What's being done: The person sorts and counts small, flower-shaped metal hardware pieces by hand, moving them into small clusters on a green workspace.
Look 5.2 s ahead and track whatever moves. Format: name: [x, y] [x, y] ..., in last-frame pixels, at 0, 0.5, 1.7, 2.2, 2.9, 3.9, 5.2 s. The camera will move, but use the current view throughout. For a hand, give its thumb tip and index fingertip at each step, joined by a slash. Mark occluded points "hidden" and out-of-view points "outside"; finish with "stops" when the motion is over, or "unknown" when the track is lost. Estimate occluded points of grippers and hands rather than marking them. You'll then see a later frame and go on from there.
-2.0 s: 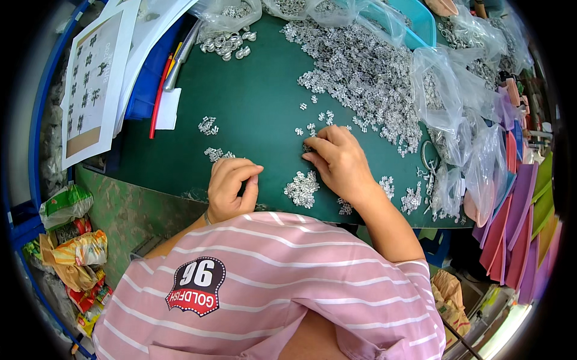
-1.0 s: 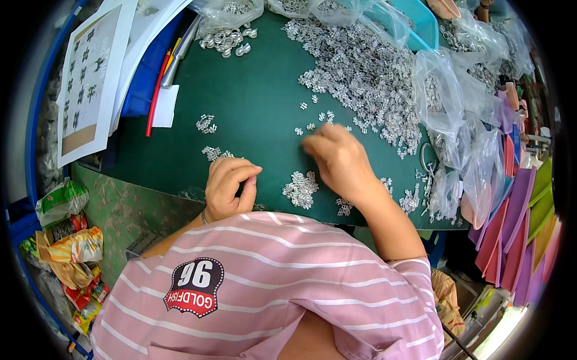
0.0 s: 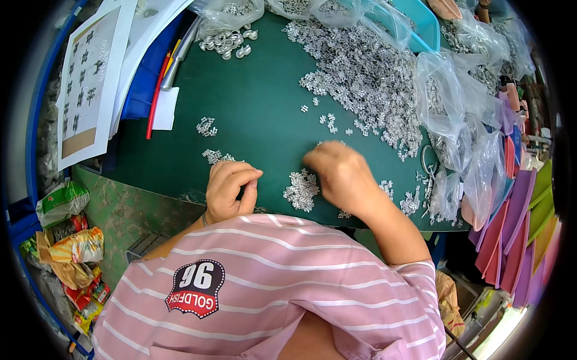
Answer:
small silver flower-shaped piece: [305, 162] [300, 173] hidden hidden hidden hidden hidden
right hand: [326, 166]/[312, 157] [317, 169]/[310, 165] [323, 158]/[323, 154] [329, 110]/[320, 103] [333, 113]/[334, 108] [354, 140]/[343, 129] [336, 149]/[330, 144]

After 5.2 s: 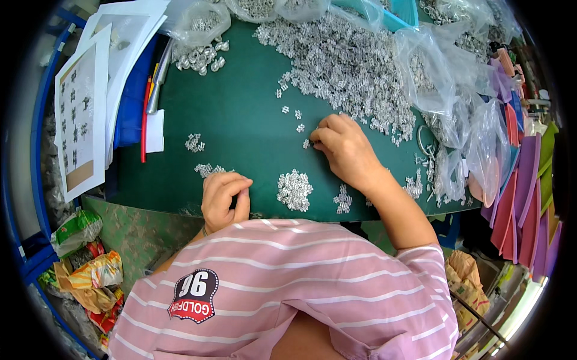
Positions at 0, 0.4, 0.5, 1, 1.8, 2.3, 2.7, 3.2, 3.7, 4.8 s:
right hand: [325, 144]/[318, 140] [319, 140]/[316, 133] [318, 137]/[315, 129] [320, 128]/[318, 122] [314, 110]/[311, 111] [300, 99]/[298, 99] [323, 80]/[316, 83] [343, 126]/[337, 116] [405, 146]/[408, 142] [330, 144]/[332, 139]

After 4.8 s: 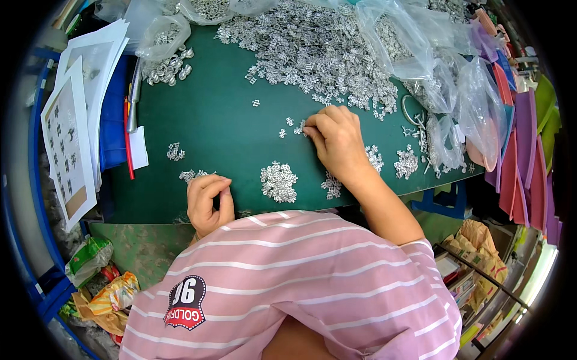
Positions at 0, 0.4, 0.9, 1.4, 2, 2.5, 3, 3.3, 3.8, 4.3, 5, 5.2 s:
small silver flower-shaped piece: [256, 103] [256, 103] [256, 103] [256, 103] [256, 103] [256, 103] [256, 103] [256, 103] [256, 103] [287, 115] [332, 136] [338, 174]
tiny silver metal loop: hidden hidden hidden hidden hidden [310, 138] [310, 138] [308, 136] [311, 147] [206, 62] [202, 5] hidden
left hand: [225, 186]/[227, 183] [227, 186]/[228, 182] [227, 186]/[230, 183] [227, 187]/[229, 182] [229, 188]/[232, 183] [225, 185]/[229, 181] [225, 186]/[227, 182] [260, 157]/[267, 149] [301, 147]/[304, 139] [201, 62]/[205, 61] [193, 4]/[198, 0] [229, 55]/[234, 44]
right hand: [309, 130]/[309, 125] [306, 125]/[305, 120] [302, 132]/[302, 124] [288, 136]/[287, 128] [301, 133]/[304, 131] [328, 121]/[330, 119] [366, 162]/[364, 153] [316, 138]/[313, 131] [311, 145]/[312, 139] [280, 108]/[276, 106] [337, 133]/[333, 130] [342, 169]/[341, 166]

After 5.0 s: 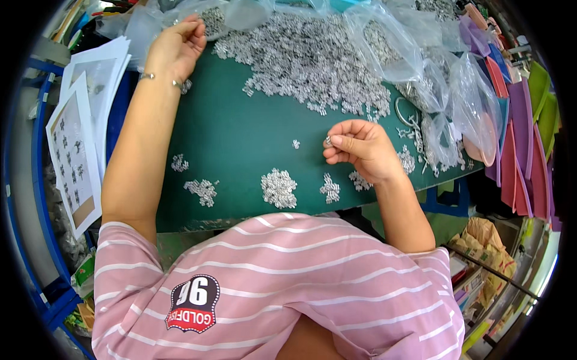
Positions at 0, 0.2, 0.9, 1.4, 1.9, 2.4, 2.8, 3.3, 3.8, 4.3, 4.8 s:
small silver flower-shaped piece: [328, 141] [335, 178] hidden hidden hidden hidden hidden hidden hidden hidden hidden
small silver flower-shaped piece: [296, 144] [296, 144] [296, 144] [282, 141] hidden hidden hidden hidden hidden hidden hidden
left hand: [190, 21]/[194, 17] [226, 69]/[230, 59] [283, 207]/[273, 192] [284, 204]/[274, 190] [284, 205]/[274, 189] [285, 206]/[273, 191] stops
right hand: [333, 138]/[328, 136] [339, 173]/[339, 170] [301, 142]/[301, 135] [296, 140]/[294, 134] [287, 111]/[260, 99] [284, 127]/[271, 120] [281, 126]/[281, 121] [280, 99]/[282, 96] [279, 100]/[277, 97] [283, 88]/[278, 86] [287, 111]/[273, 103]

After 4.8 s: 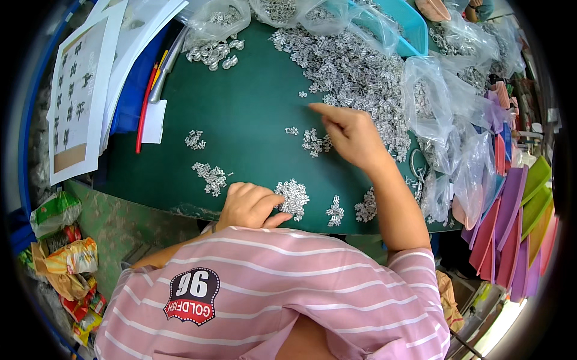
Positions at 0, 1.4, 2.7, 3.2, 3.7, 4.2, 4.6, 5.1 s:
left hand: [286, 216]/[281, 201] [281, 210]/[279, 201] [300, 150]/[306, 147] [273, 178]/[279, 174] [272, 208]/[280, 206] stops
right hand: [322, 127]/[311, 114] [322, 159]/[317, 151] [348, 158]/[344, 151] [343, 156]/[339, 152] [310, 155]/[312, 149] [348, 150]/[339, 139] [346, 155]/[341, 143] [342, 147]/[338, 144]

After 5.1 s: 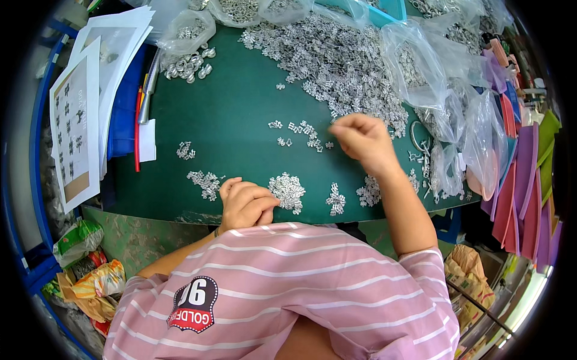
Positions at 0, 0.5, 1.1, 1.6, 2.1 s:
left hand: [270, 205]/[275, 204] [268, 204]/[274, 203] [265, 203]/[270, 201] [265, 203]/[270, 201] [277, 202]/[272, 192]
right hand: [332, 132]/[329, 130] [336, 143]/[335, 138] [385, 171]/[386, 161] [358, 141]/[361, 134] [297, 177]/[300, 170]

